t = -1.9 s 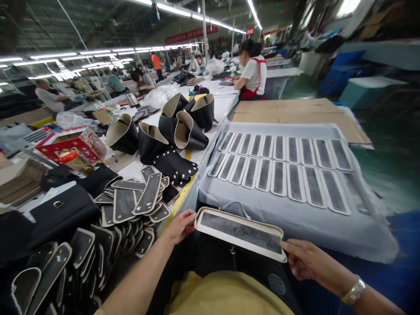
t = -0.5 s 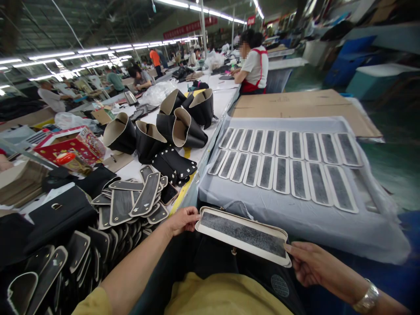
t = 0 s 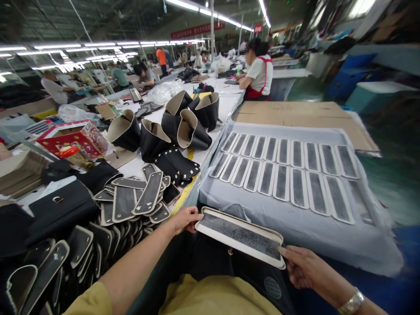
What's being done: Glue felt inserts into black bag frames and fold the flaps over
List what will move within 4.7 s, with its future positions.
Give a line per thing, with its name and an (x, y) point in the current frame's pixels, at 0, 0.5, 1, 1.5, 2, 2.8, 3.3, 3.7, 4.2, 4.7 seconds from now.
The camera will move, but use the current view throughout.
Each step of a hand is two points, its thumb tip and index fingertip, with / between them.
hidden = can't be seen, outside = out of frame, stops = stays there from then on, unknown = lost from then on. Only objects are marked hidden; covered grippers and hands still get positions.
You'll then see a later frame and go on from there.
black bag with beige-edged gray felt insert: (240, 235) (235, 232) (237, 235) (238, 237) (241, 240) (243, 246) (241, 246) (239, 241) (237, 238) (237, 238)
left hand: (204, 214)/(196, 216) (203, 215)/(195, 215) (205, 216)/(199, 214) (258, 230)/(265, 231) (262, 234)/(270, 243) (264, 241)/(263, 246) (263, 242)/(265, 244) (257, 234)/(265, 241) (258, 231)/(257, 231) (255, 232)/(256, 231)
right hand: (275, 247)/(287, 261) (269, 241)/(282, 257) (278, 247)/(289, 256) (280, 239)/(274, 239) (286, 242)/(281, 246) unknown

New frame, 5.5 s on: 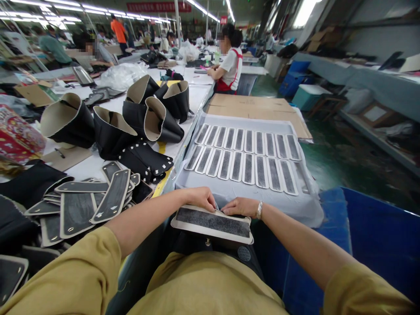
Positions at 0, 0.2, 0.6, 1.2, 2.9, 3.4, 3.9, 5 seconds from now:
left hand: (213, 212)/(216, 211) (210, 210)/(216, 211) (210, 212)/(214, 214) (210, 213)/(215, 216) (190, 206)/(198, 209) (190, 208)/(193, 212) (179, 204)/(186, 202) (181, 208)/(184, 204)
right hand: (224, 212)/(220, 214) (223, 212)/(220, 214) (219, 210)/(218, 214) (218, 212)/(217, 218) (208, 207)/(212, 217) unknown

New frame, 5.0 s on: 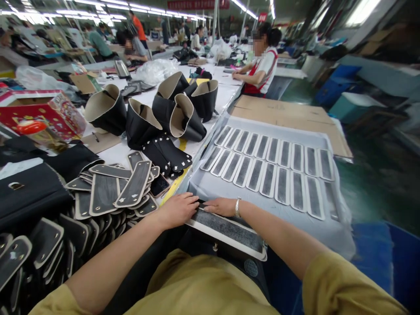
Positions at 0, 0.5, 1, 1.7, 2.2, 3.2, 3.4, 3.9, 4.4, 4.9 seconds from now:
left hand: (196, 211)/(199, 206) (205, 220)/(206, 210) (211, 226)/(211, 213) (245, 253)/(241, 257) (244, 254)/(241, 256) (241, 247)/(240, 247) (241, 247)/(240, 249) (223, 248)/(224, 242) (225, 242)/(220, 245) (212, 235)/(211, 229)
right hand: (204, 210)/(202, 211) (248, 229)/(237, 223) (218, 213)/(214, 205) (263, 262)/(260, 266) (262, 261)/(256, 259) (263, 265)/(256, 259) (257, 277)/(247, 262) (253, 275)/(244, 256) (245, 270)/(236, 252) (237, 264)/(229, 246)

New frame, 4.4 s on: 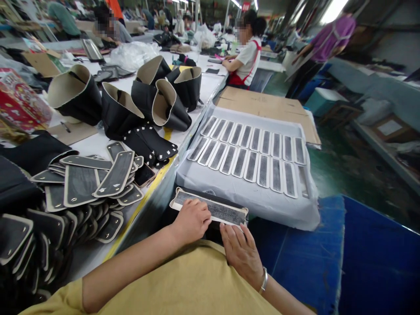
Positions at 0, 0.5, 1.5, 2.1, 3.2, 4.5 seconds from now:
left hand: (211, 219)/(206, 223) (199, 214)/(197, 208) (182, 210)/(182, 208) (180, 206)/(178, 209) (174, 204)/(173, 206) (198, 217)/(204, 193)
right hand: (229, 241)/(221, 227) (221, 236)/(214, 223) (208, 230)/(202, 218) (200, 227)/(193, 214) (187, 220)/(179, 208) (227, 230)/(229, 211)

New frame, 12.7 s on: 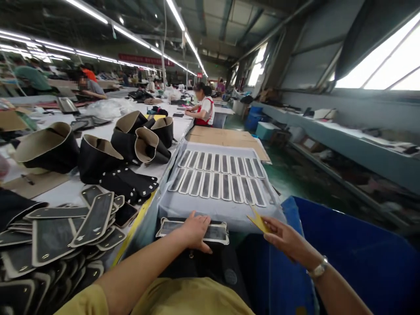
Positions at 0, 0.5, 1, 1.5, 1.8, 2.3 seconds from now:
yellow plastic scraper: (259, 221) (240, 231) stops
left hand: (210, 255)/(211, 219) (221, 253)/(218, 220) (220, 244)/(220, 221) (221, 247)/(220, 220) (221, 251)/(230, 229) (222, 252)/(230, 232)
right hand: (263, 230)/(257, 216) (247, 238)/(239, 237) unknown

